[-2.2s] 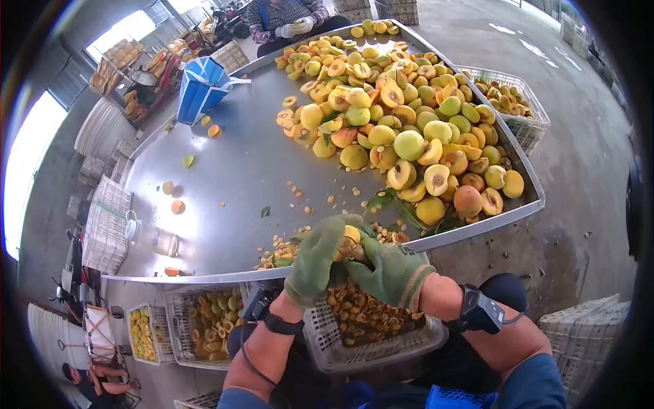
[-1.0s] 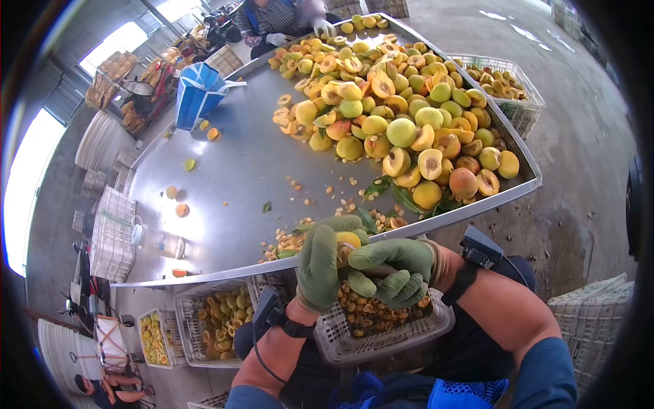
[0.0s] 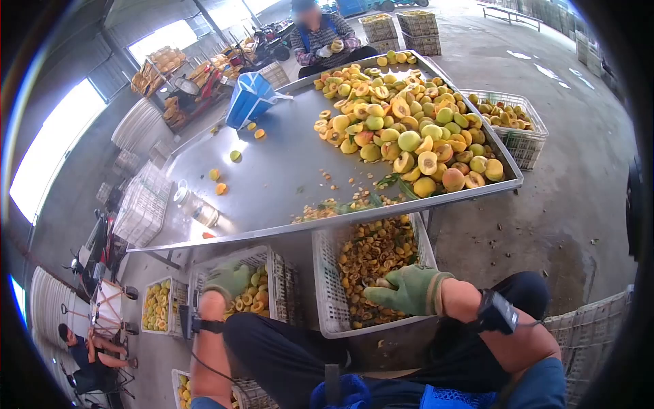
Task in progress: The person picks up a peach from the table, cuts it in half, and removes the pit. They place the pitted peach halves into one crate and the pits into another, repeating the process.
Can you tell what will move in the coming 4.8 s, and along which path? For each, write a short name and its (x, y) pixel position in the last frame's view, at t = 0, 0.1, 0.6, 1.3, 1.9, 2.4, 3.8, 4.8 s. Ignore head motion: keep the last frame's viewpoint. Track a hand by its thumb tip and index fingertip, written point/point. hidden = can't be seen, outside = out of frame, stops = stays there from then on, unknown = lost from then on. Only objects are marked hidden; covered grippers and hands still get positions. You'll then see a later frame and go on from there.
small metal pitting knife: (384, 283) (384, 277) (404, 261) (430, 153) (417, 157) (393, 164) (370, 182) (362, 201)
yellow peach half: (390, 151) (390, 151) (391, 153) (392, 155) (390, 159) (370, 177) (357, 196) (354, 197)
left hand: (242, 265)/(238, 264) (240, 256)/(236, 255) (394, 153)/(383, 136) (389, 162)/(384, 149) (399, 166)/(391, 153) (382, 190)/(372, 165) (349, 174)/(370, 184) (343, 183)/(358, 184)
right hand: (372, 301)/(386, 293) (377, 289)/(390, 280) (398, 268)/(408, 268) (419, 155)/(418, 167) (404, 157)/(404, 169) (376, 162)/(375, 173) (363, 187)/(368, 180) (359, 210)/(366, 197)

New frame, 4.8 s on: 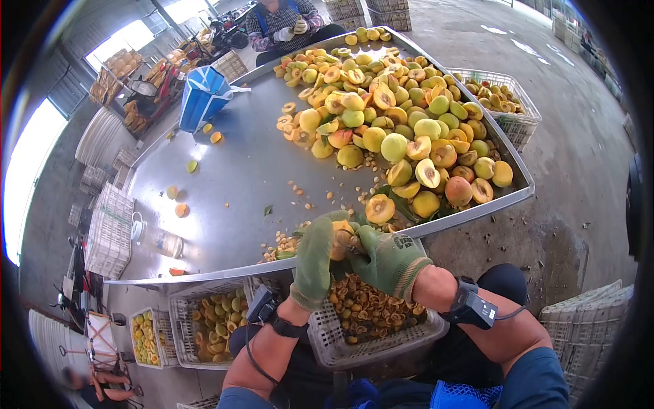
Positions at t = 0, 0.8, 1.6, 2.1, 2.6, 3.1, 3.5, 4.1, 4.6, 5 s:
small metal pitting knife: (353, 242) (354, 263) (356, 268) (359, 262) (363, 256) (361, 272) (379, 329) (386, 343) (392, 353) (436, 267)
yellow peach half: (341, 239) (350, 241) (352, 244) (355, 239) (358, 241) (354, 255) (373, 307) (302, 324) hidden hidden
left hand: (325, 226)/(345, 218) (331, 231)/(342, 222) (334, 236)/(345, 227) (341, 232)/(352, 223) (344, 235)/(355, 222) (346, 256)/(352, 237) (372, 319)/(365, 273) (261, 317)/(306, 291) (251, 302)/(239, 288) (397, 218)/(384, 195)
right hand: (351, 258)/(357, 235) (352, 271)/(359, 262) (355, 281)/(359, 270) (355, 271)/(361, 259) (360, 275)/(365, 286) (352, 294)/(357, 305) (373, 353)/(379, 360) (365, 344)/(373, 372) (388, 373)/(399, 354) (430, 281)/(440, 273)

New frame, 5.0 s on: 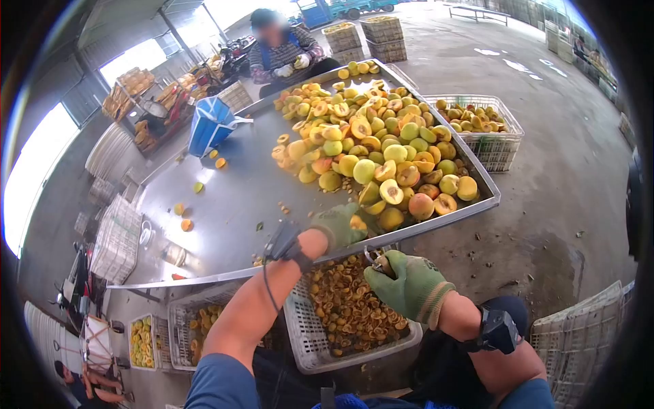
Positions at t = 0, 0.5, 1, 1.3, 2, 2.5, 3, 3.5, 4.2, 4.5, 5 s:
small metal pitting knife: (379, 263) (336, 235) (315, 249) (314, 252) (312, 259) (318, 261) (319, 271) (322, 310) (311, 314) (306, 315) (329, 347)
orange-yellow peach half: (357, 223) (325, 230) (309, 243) (314, 243) (306, 244) (318, 250) (316, 259) (318, 283) (319, 302) (305, 287) (249, 320)
left hand: (362, 230)/(353, 212) (311, 224)/(322, 215) (301, 236)/(309, 227) (302, 229)/(312, 227) (290, 233)/(301, 226) (303, 240)/(315, 234) (308, 251)/(318, 243) (305, 297)/(308, 268) (308, 328)/(309, 287) (272, 278)/(304, 267) (253, 320)/(254, 308)
right hand: (372, 274)/(385, 270) (323, 246)/(327, 262) (310, 258)/(315, 250) (313, 260)/(325, 252) (302, 270)/(304, 271) (313, 276)/(314, 279) (310, 287)/(312, 289) (313, 341)/(312, 344) (319, 345)/(332, 357) (308, 323)/(310, 351) (314, 363)/(335, 358)

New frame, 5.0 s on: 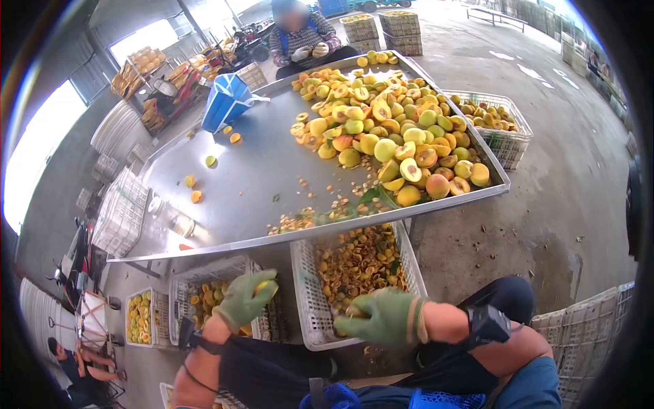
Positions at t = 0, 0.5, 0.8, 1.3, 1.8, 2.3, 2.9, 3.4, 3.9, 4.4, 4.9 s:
small metal pitting knife: (353, 311) (378, 312) (395, 259) (406, 214) (389, 173) (345, 210) hidden hidden (362, 292) (385, 263) (399, 203)
yellow peach half: (393, 183) (393, 183) (388, 190) (379, 201) (369, 212) (336, 218) (358, 225) (379, 227) hidden hidden hidden
pale green-yellow peach half: (385, 150) (385, 150) (385, 150) (385, 150) (385, 150) (385, 150) (385, 150) (385, 150) (385, 150) (385, 150) (371, 155)
left hand: (270, 286)/(271, 275) (246, 235)/(239, 234) (400, 169)/(385, 170) (397, 187)/(393, 182) (356, 192)/(350, 168) (308, 193)/(325, 188) (341, 211)/(343, 199) (333, 224)/(335, 206) (272, 250)/(274, 243) (359, 167)/(352, 170) (372, 141)/(380, 139)
right hand: (340, 326)/(357, 324) (372, 327)/(386, 318) (387, 270)/(398, 266) (404, 217)/(412, 228) (374, 178)/(369, 191) (340, 216)/(346, 214) (347, 240)/(352, 231) (350, 242)/(355, 255) (351, 311)/(365, 302) (380, 272)/(393, 272) (390, 209)/(402, 216)

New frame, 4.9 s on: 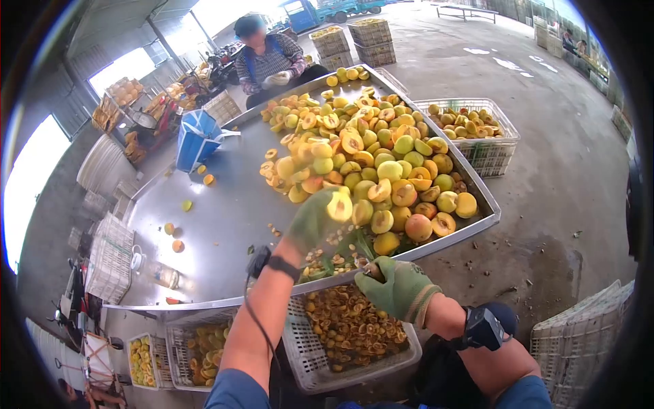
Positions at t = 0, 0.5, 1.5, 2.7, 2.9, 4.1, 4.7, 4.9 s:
small metal pitting knife: (370, 269) (319, 278) (320, 291) (323, 274) (322, 268) hidden hidden hidden
pale green-yellow peach half: (339, 206) (309, 263) (312, 288) (300, 279) (305, 283) (308, 292) (305, 291) (310, 293)
left hand: (336, 195)/(347, 187) (286, 259)/(304, 241) (299, 274)/(315, 270) (284, 277)/(297, 263) (285, 276)/(301, 267) (289, 277)/(307, 273) (288, 279)/(302, 274) (296, 278)/(310, 277)
right hand: (360, 279)/(375, 280) (307, 289)/(318, 290) (318, 300)/(325, 287) (318, 284)/(322, 278) (322, 271)/(328, 271) (318, 305)/(318, 286) (313, 308)/(319, 294) (321, 298)/(323, 286)

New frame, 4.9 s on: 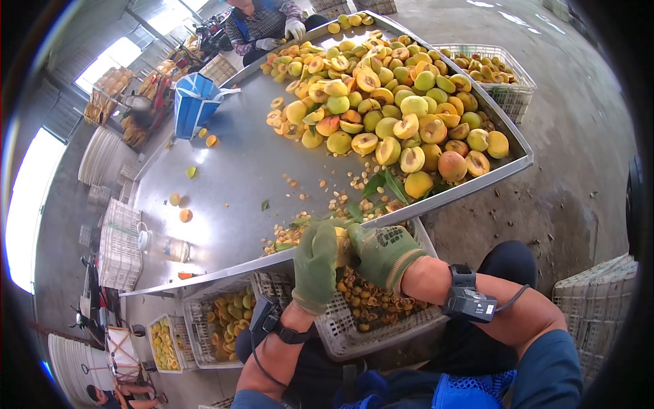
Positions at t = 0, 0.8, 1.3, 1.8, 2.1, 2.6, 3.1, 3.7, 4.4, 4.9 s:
small metal pitting knife: hidden (343, 247) (340, 258) (345, 264) (345, 267) (346, 270) (346, 261) (343, 264) (343, 263) (345, 257)
left hand: (325, 228)/(339, 226) (316, 232)/(331, 223) (311, 236)/(321, 227) (324, 249)/(323, 227) (319, 245)/(328, 229) (320, 247)/(332, 235) (324, 234)/(345, 234) (318, 234)/(337, 231) (320, 236)/(337, 233) (317, 231)/(338, 228)
right hand: (354, 251)/(355, 236) (344, 266)/(348, 252) (332, 276)/(333, 269) (339, 286)/(344, 295) (338, 285)/(342, 289) (337, 291)/(338, 291) (352, 276)/(353, 267) (338, 281)/(339, 276) (341, 275)/(342, 273) (347, 272)/(347, 264)

